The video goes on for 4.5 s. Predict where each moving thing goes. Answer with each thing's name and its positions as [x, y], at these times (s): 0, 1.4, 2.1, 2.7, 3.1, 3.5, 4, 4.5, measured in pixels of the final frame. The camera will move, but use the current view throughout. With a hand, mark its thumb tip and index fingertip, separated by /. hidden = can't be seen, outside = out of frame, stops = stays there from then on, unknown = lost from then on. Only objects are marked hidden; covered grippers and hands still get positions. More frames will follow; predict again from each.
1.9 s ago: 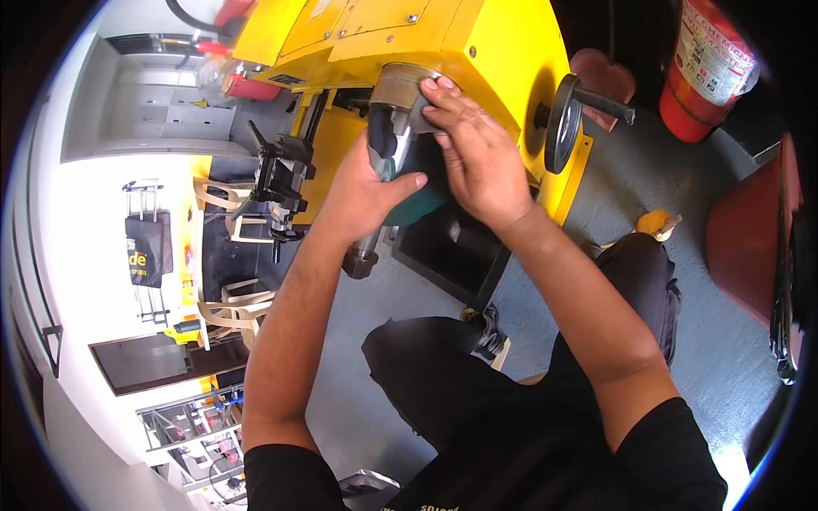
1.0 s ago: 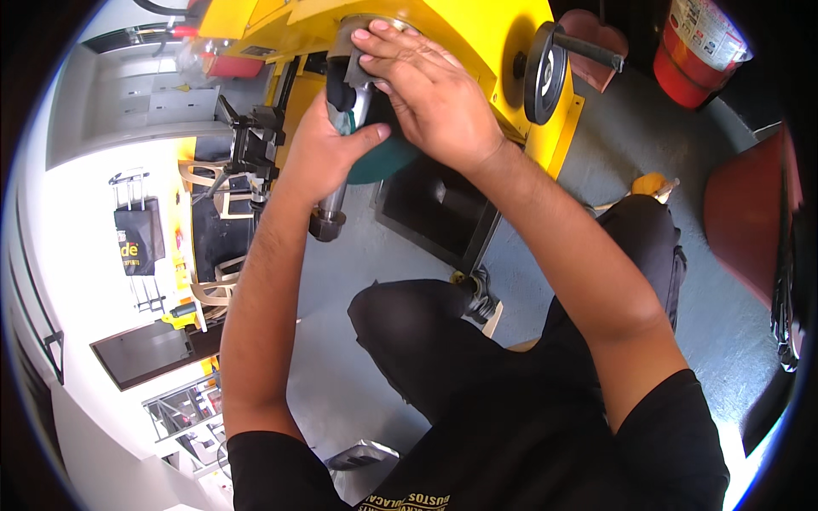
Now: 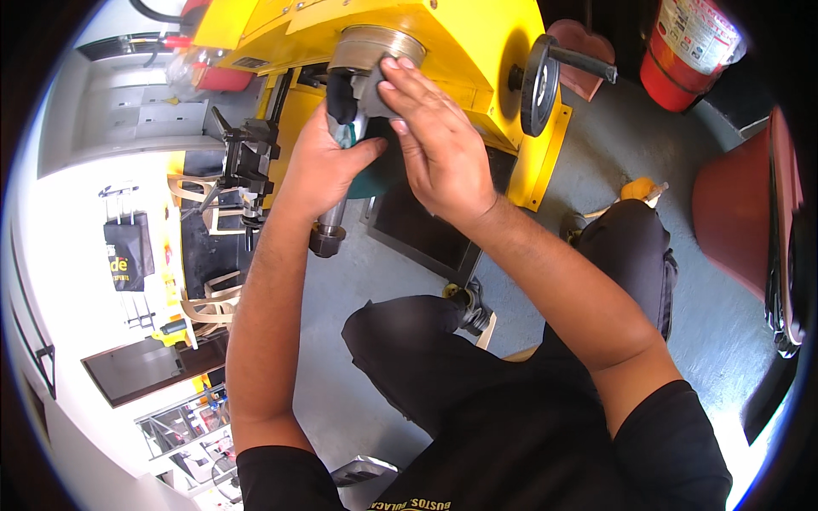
green and light-blue rag: [363, 169] [349, 128] [359, 109] [392, 63] [371, 119] [352, 111] [361, 88] [372, 114]
dark gray sandpaper sheet: [376, 95] hidden [432, 211] [431, 221] [429, 219] hidden hidden hidden
left hand: [387, 141]/[374, 100] [417, 52]/[359, 33] [338, 36]/[364, 46] [362, 33]/[346, 57] [337, 45]/[366, 57] [450, 77]/[401, 33] [353, 40]/[370, 58] [355, 78]/[385, 83]
right hand: [394, 122]/[385, 88] [432, 197]/[436, 194] [437, 215]/[442, 211] [445, 234]/[449, 231] [442, 235]/[448, 232] [438, 239]/[433, 235] [468, 233]/[477, 230] [464, 242]/[476, 239]

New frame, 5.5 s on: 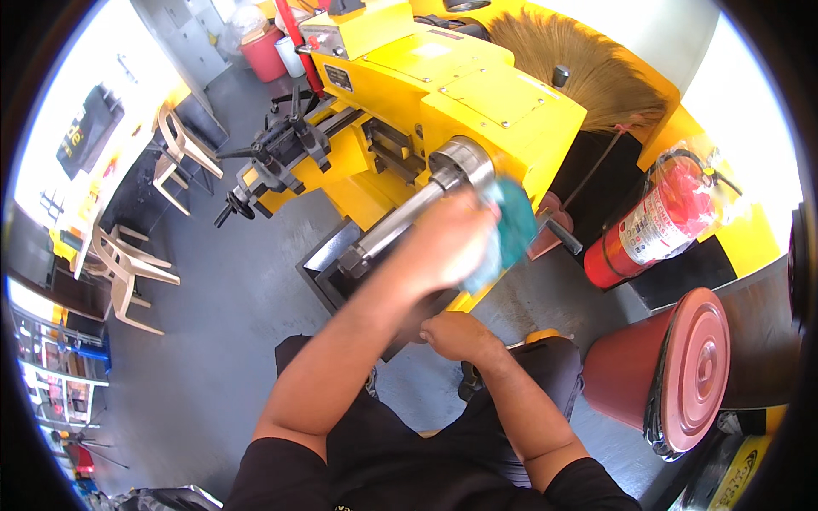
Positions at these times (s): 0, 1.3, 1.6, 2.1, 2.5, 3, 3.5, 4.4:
green and light-blue rag: [504, 230] [462, 281] [401, 266] [392, 245] [392, 255] [417, 260] [395, 266] [393, 254]
dark gray sandpaper sheet: hidden [417, 338] [438, 321] [523, 245] [500, 220] [471, 190] [442, 163] [445, 171]
left hand: [493, 210]/[494, 221] [457, 280]/[448, 277] [368, 245]/[382, 246] [370, 227]/[388, 229] [355, 224]/[376, 224] [391, 236]/[401, 234] [380, 235]/[398, 242] [379, 218]/[400, 231]
right hand: [424, 334]/[432, 337] [429, 341]/[428, 340] [447, 321]/[451, 321] [537, 235]/[535, 230] [413, 200]/[415, 184] [435, 177]/[441, 172] [434, 166]/[440, 161] [438, 161]/[450, 155]

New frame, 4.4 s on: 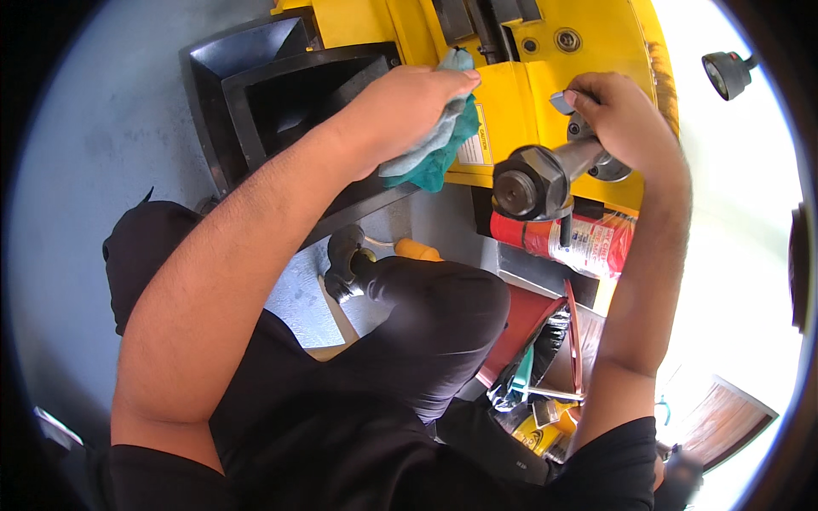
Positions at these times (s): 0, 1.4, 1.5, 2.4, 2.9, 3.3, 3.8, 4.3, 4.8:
green and light-blue rag: [438, 134] [428, 136] [434, 132] [435, 141] [436, 146] [428, 148] [409, 178] [378, 157] [349, 154]
dark gray sandpaper sheet: [562, 102] [555, 101] [585, 93] [560, 103] [594, 91] [601, 84] [601, 113] [605, 114] [609, 115]
left hand: [481, 83]/[464, 110] [469, 79]/[459, 106] [470, 73]/[461, 102] [470, 86]/[452, 110] [468, 90]/[448, 114] [474, 94]/[453, 118] [448, 117]/[442, 129] [382, 99]/[385, 93] [348, 90]/[357, 92]
right hand: [579, 96]/[578, 95] [571, 90]/[576, 84] [574, 90]/[580, 84] [574, 94]/[576, 91] [582, 82]/[584, 78] [590, 87]/[592, 85] [604, 111]/[601, 103] [606, 105]/[603, 97] [608, 113]/[611, 105]

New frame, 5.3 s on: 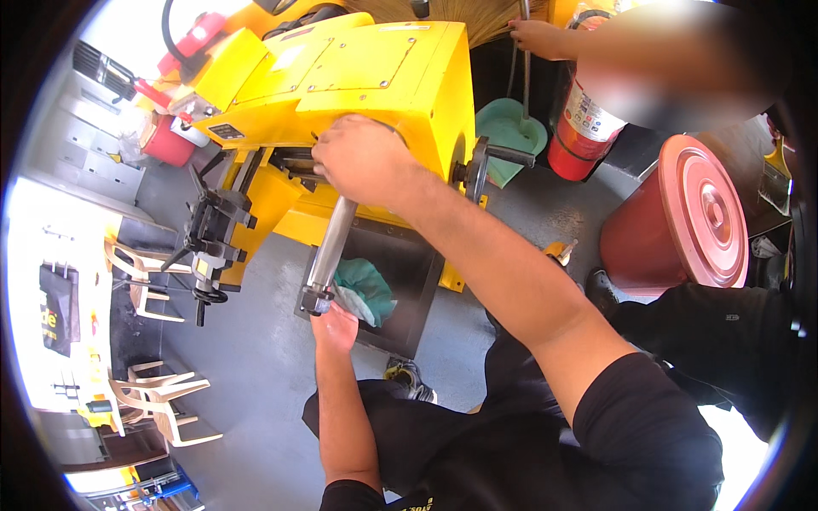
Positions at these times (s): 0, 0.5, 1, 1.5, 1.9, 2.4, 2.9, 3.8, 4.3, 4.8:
green and light-blue rag: [363, 291] [330, 277] [330, 274] [329, 274] [324, 275] [323, 278] [326, 279] [331, 273] stops
dark gray sandpaper sheet: hidden hidden hidden hidden [369, 166] [358, 169] [339, 156] [403, 162] [333, 167] [385, 187]
left hand: [315, 286]/[329, 273] [280, 268]/[294, 252] [282, 251]/[299, 242] [278, 250]/[295, 241] [270, 257]/[293, 246] [265, 259]/[290, 247] [269, 261]/[293, 248] [278, 257]/[296, 247] stops
right hand: [334, 173]/[331, 162] [318, 180]/[321, 168] [328, 176]/[336, 172] [317, 177]/[317, 169] [376, 195]/[372, 174] [364, 208]/[358, 179] [354, 186]/[343, 160] [411, 187]/[404, 166] [357, 189]/[340, 167] [398, 198]/[390, 178]

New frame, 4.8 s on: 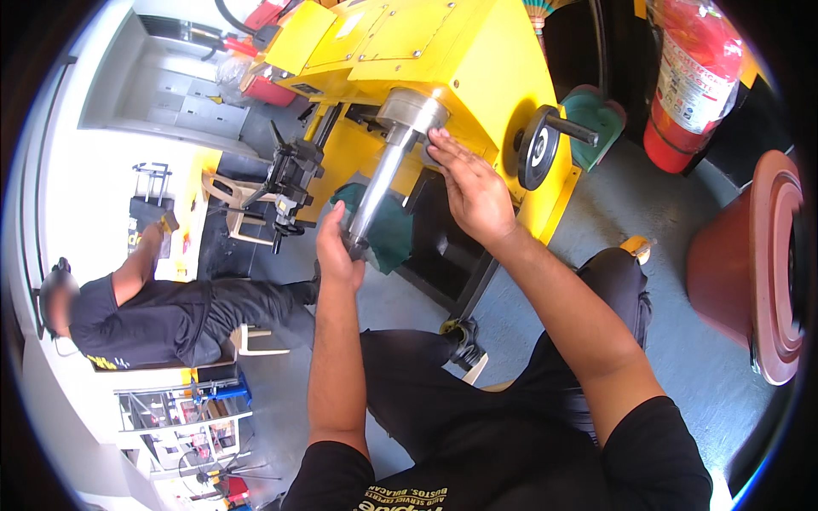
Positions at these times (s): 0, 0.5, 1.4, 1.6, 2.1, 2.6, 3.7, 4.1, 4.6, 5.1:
dark gray sandpaper sheet: [431, 153] [432, 162] [418, 151] [417, 148] [413, 153] [412, 146] [401, 163] [414, 141] [411, 156] [437, 160]
left hand: [335, 206]/[354, 198] [332, 207]/[352, 200] [336, 209]/[354, 201] [334, 209]/[353, 200] [330, 210]/[350, 201] [330, 208]/[352, 197] [328, 207]/[351, 197] [330, 206]/[350, 198] [335, 207]/[352, 199] [364, 197]/[379, 194]
right hand: [444, 165]/[435, 146] [445, 143]/[438, 141] [390, 174]/[450, 125] [390, 174]/[450, 122] [395, 181]/[447, 123] [392, 178]/[446, 124] [389, 203]/[438, 139] [388, 187]/[445, 129] [393, 186]/[450, 126] [422, 177]/[462, 117]

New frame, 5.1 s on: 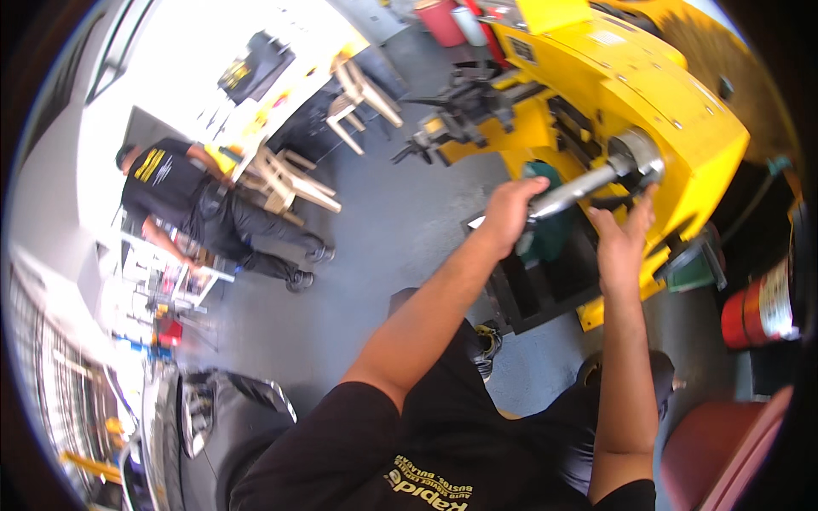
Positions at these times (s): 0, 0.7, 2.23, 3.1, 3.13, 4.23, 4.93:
green and light-blue rag: [546, 222] [539, 191] [534, 199] stops
dark gray sandpaper sheet: [616, 201] [603, 192] [603, 185] [608, 186] [614, 182] [614, 181] [621, 188]
left hand: [541, 179]/[550, 187] [536, 159]/[540, 162] [541, 165]/[536, 164] [534, 160]/[528, 158] stops
right hand: [600, 204]/[653, 185] [579, 204]/[640, 180] [586, 211]/[641, 180] [585, 212]/[640, 185] [590, 208]/[643, 183] [592, 196]/[640, 181] [591, 191]/[626, 183]

